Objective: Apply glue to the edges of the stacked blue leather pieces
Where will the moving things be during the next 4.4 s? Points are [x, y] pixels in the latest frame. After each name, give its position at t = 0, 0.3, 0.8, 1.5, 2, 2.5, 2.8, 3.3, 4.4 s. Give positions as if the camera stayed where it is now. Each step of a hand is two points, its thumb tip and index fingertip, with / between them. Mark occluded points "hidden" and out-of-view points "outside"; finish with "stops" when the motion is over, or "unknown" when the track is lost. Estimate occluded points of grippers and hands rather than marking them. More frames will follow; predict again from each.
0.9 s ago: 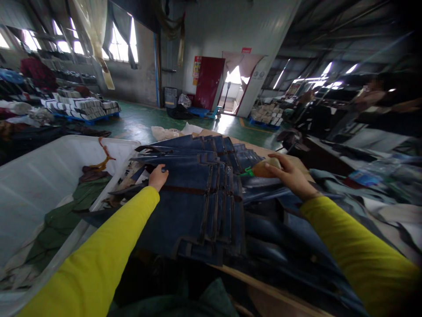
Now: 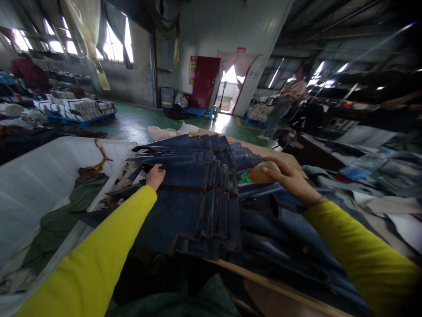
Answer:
glue bottle with green nozzle: [263, 173] [267, 182] [271, 195] [275, 218] [277, 233] [282, 244] [278, 239] [278, 242] [264, 186]
right hand: [264, 169]/[262, 160] [269, 179]/[265, 167] [273, 195]/[270, 178] [279, 221]/[271, 198] [282, 241]/[274, 215] [286, 257]/[285, 232] [281, 250]/[281, 229] [283, 252]/[279, 228] [263, 192]/[266, 176]

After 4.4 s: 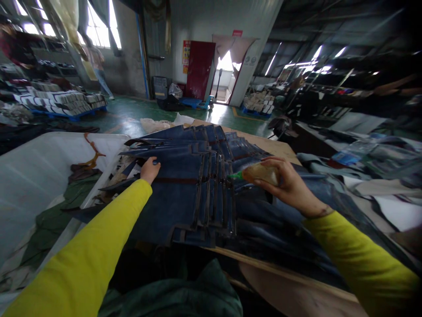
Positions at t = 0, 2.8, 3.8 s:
right hand: [258, 181]/[262, 164] outside [170, 226]/[168, 227]

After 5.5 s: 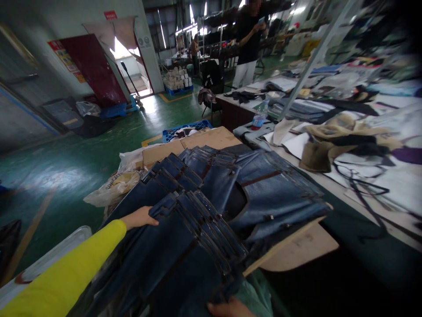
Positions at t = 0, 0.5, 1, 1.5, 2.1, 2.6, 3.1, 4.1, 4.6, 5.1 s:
fanned stack of blue leather pieces: [168, 260] [170, 266] [152, 194] [205, 135] [227, 131] [227, 137] [224, 137] [223, 140] stops
left hand: [159, 225]/[163, 216] [142, 232]/[150, 219] [107, 155]/[104, 149] [205, 103]/[202, 100] [231, 111]/[232, 104] [221, 140]/[220, 142] [149, 178]/[141, 175] [222, 237]/[221, 214] [222, 260]/[223, 243] [224, 246]/[223, 234]

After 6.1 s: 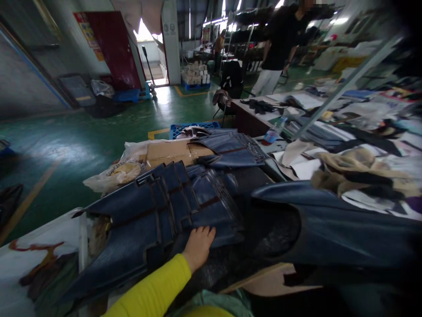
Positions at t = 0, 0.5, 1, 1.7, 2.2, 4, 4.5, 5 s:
bunch of blue leather pieces with brown stripes: hidden hidden [270, 276] [209, 231] [214, 235] [284, 217] [281, 215] [281, 215]
blue leather piece with brown stripe: hidden hidden hidden hidden hidden hidden [33, 314] [169, 243]
left hand: [207, 246]/[215, 229] [235, 265]/[234, 236] [255, 305]/[248, 255] [176, 210]/[173, 205] [171, 225]/[176, 211] unknown

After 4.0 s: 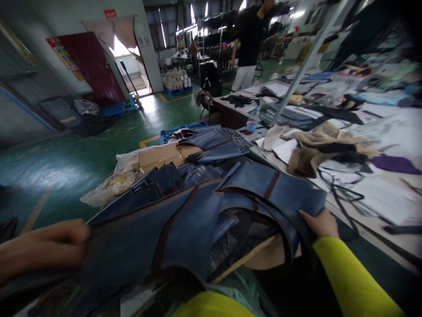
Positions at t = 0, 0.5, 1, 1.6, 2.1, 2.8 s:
blue leather piece with brown stripe: hidden [47, 316] [169, 237] [190, 240] [182, 233] [167, 230]
right hand: [296, 206]/[302, 200] outside [200, 313]/[187, 297] [226, 277]/[221, 270] [214, 255]/[209, 255] [273, 201]/[278, 193]

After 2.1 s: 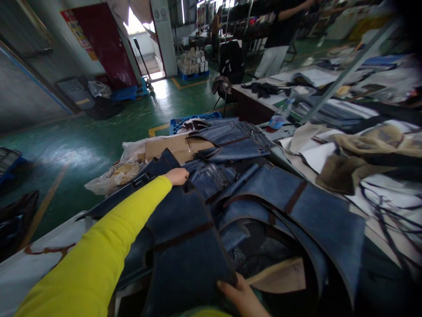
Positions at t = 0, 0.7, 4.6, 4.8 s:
bunch of blue leather pieces with brown stripes: [291, 207] [289, 204] [273, 213] [273, 213]
blue leather piece with brown stripe: [183, 240] [168, 234] hidden hidden
blue leather piece with brown stripe: hidden hidden outside [302, 174]
left hand: [186, 181]/[188, 182] [189, 232]/[192, 226] [275, 284]/[298, 310] [189, 204]/[198, 188]
right hand: [219, 279]/[213, 274] [299, 221]/[306, 211] unknown

